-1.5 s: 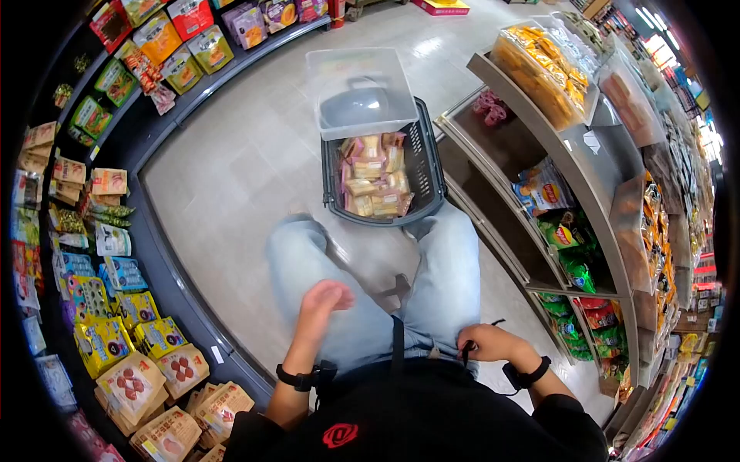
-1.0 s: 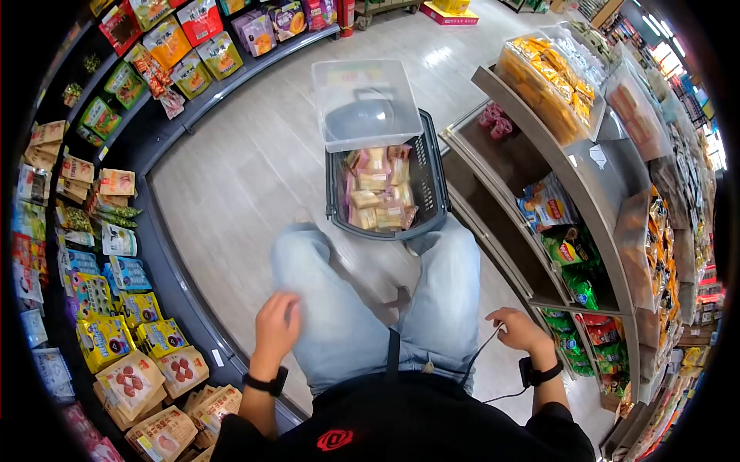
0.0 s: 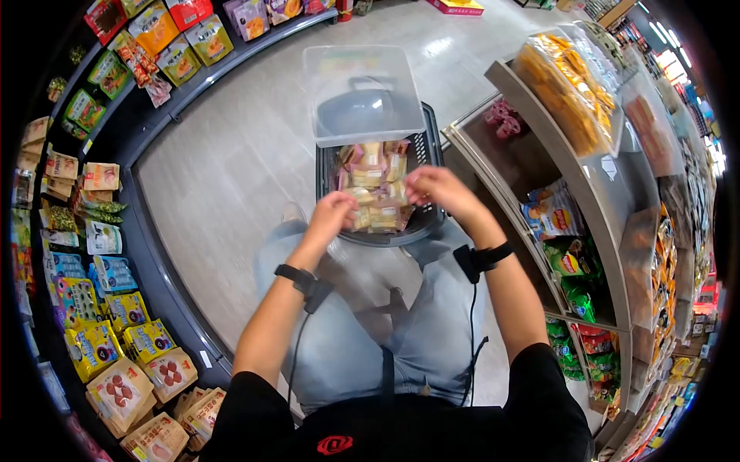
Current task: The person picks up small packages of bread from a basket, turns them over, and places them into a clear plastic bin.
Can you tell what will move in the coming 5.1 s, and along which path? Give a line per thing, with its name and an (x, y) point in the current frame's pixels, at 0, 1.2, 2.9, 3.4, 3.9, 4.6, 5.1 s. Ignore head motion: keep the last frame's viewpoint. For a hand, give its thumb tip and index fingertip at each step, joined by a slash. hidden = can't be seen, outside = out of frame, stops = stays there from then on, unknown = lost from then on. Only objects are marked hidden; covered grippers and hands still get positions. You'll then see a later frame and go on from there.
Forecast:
left hand: (349, 197)/(355, 197) (421, 365)/(426, 355) unknown
right hand: (413, 177)/(406, 183) (270, 430)/(266, 425) unknown

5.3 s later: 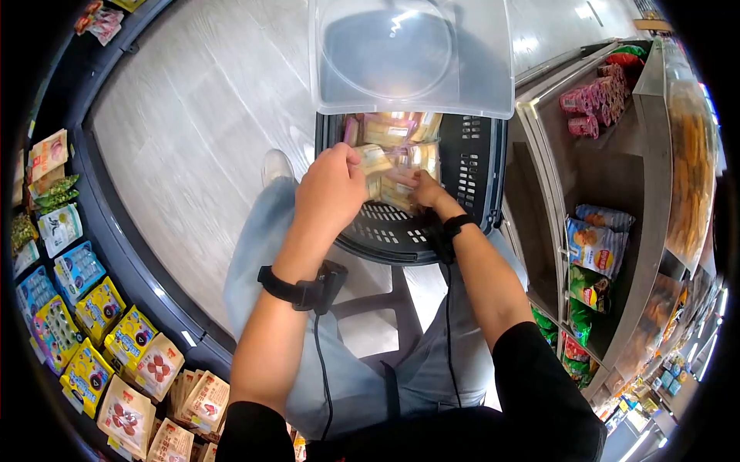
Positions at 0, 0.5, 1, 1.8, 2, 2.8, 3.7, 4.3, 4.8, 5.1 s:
pink-edged bread package: hidden (406, 179) (401, 167) (405, 184) (404, 182) (405, 184) (388, 199) (352, 203) (354, 199) (373, 169)
pink-edged bread package: hidden hidden hidden hidden hidden hidden hidden hidden (407, 161) (418, 177)
left hand: (353, 165)/(351, 160) (363, 159)/(358, 154) (365, 155)/(363, 143) (380, 167)/(381, 146) (374, 166)/(379, 138) unknown
right hand: (408, 191)/(411, 174) (423, 174)/(421, 174) (450, 164)/(447, 162) (436, 179)/(427, 173) (436, 186)/(421, 174) (434, 190)/(418, 180) (431, 172)/(426, 175) (371, 167)/(372, 159) (406, 173)/(434, 144) (407, 201)/(428, 170)

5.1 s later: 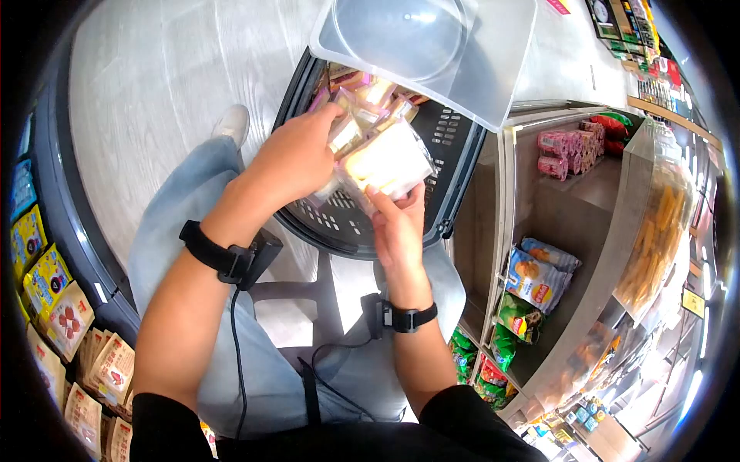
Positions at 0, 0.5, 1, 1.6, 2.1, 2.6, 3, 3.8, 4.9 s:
clear plastic bin: (423, 46) (423, 46) (423, 46) (423, 46) (423, 46) (423, 46) (423, 46) (423, 46) outside
pink-edged bread package: (343, 139) (349, 117) (341, 124) (327, 197) (314, 205) (329, 189) (312, 206) hidden (452, 18)
pink-edged bread package: (387, 163) (379, 152) (377, 158) (377, 197) (370, 201) (379, 210) (357, 207) (359, 217) (439, 35)
left hand: (321, 140)/(333, 113) (328, 125)/(343, 99) (329, 127)/(340, 102) (339, 159)/(351, 147) (332, 167)/(344, 160) (339, 164)/(347, 154) (336, 165)/(345, 156) (363, 205)/(366, 178) (334, 38)/(308, 68)
right hand: (369, 184)/(399, 159) (356, 176)/(386, 148) (383, 184)/(397, 142) (407, 169)/(416, 139) (397, 162)/(401, 146) (404, 169)/(403, 152) (383, 166)/(381, 149) (385, 171)/(388, 144) (484, 27)/(505, 30)

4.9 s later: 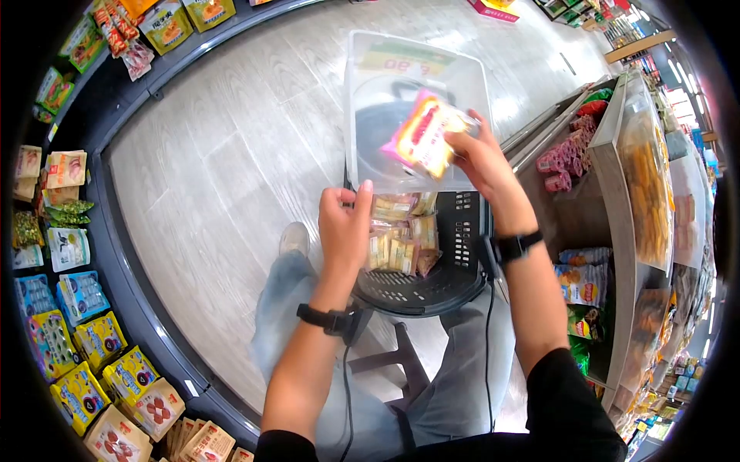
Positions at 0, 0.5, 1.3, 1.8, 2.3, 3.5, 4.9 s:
clear plastic bin: (416, 113) (420, 114) (415, 103) (418, 101) (420, 155) stops
pink-edged bread package: (428, 135) (379, 150) (369, 156) stops
left hand: (367, 183)/(357, 202) (353, 169)/(356, 186) (349, 160)/(355, 168) (362, 161)/(361, 160) (357, 215)/(334, 188) (346, 269)/(319, 229) (396, 245)/(388, 236)
right hand: (448, 134)/(465, 114) (384, 151)/(397, 141) (461, 192)/(455, 181) (480, 232)/(472, 227) (564, 255)/(549, 255) (403, 259)/(414, 250) (431, 260)/(421, 256)

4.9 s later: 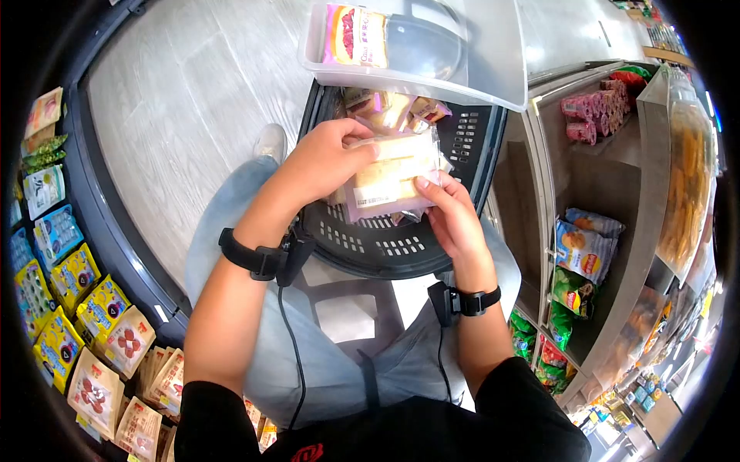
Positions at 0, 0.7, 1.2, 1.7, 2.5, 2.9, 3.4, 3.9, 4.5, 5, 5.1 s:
clear plastic bin: (416, 42) (416, 42) (416, 42) (416, 42) (416, 42) (416, 42) (416, 42) outside stops
pink-edged bread package: (391, 172) (373, 153) (361, 142) (377, 153) (363, 177) (403, 171) (463, 164) (364, 1) (364, 13) (365, 18) (359, 26)
pink-edged bread package: hidden hidden (442, 165) (426, 192) (422, 186) (420, 190) (484, 192) (354, 33) (351, 40) (352, 44) hidden
left hand: (375, 149)/(367, 137) (371, 130)/(363, 126) (356, 123)/(344, 119) (373, 136)/(369, 138) (382, 126)/(388, 146) (406, 162)/(406, 156) (427, 143)/(452, 162) (279, 62)/(295, 65) (284, 56)/(306, 57) stops
right hand: (421, 176)/(408, 169) (447, 168)/(440, 162) (457, 185)/(450, 184) (448, 174)/(449, 151) (450, 157)/(436, 154) (476, 149)/(447, 132) (482, 192)/(466, 137) outside (371, 13)/(394, 14) (380, 30)/(401, 12) (375, 37)/(394, 17)

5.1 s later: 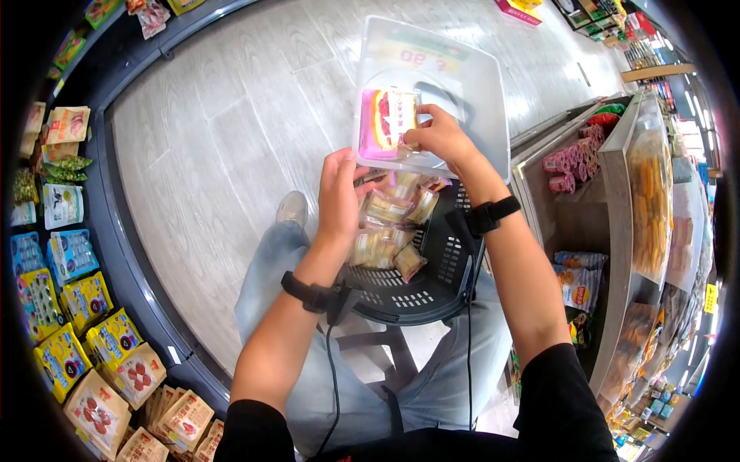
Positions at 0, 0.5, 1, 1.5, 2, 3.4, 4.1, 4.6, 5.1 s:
clear plastic bin: (432, 99) (432, 100) (429, 101) (438, 153) stops
pink-edged bread package: hidden hidden hidden hidden hidden (425, 232) (412, 231) stops
left hand: (348, 150)/(354, 147) (347, 150)/(356, 148) (344, 148)/(354, 147) (350, 174)/(343, 167) (358, 201)/(353, 203) (414, 209)/(418, 203) (410, 206)/(407, 204) stops
right hand: (403, 134)/(413, 113) (402, 136)/(420, 118) (454, 145)/(459, 130) (410, 226)/(412, 219) (390, 208)/(398, 193) (452, 242)/(448, 248) (484, 236)/(485, 251) (478, 236)/(481, 253) (478, 236)/(481, 253)

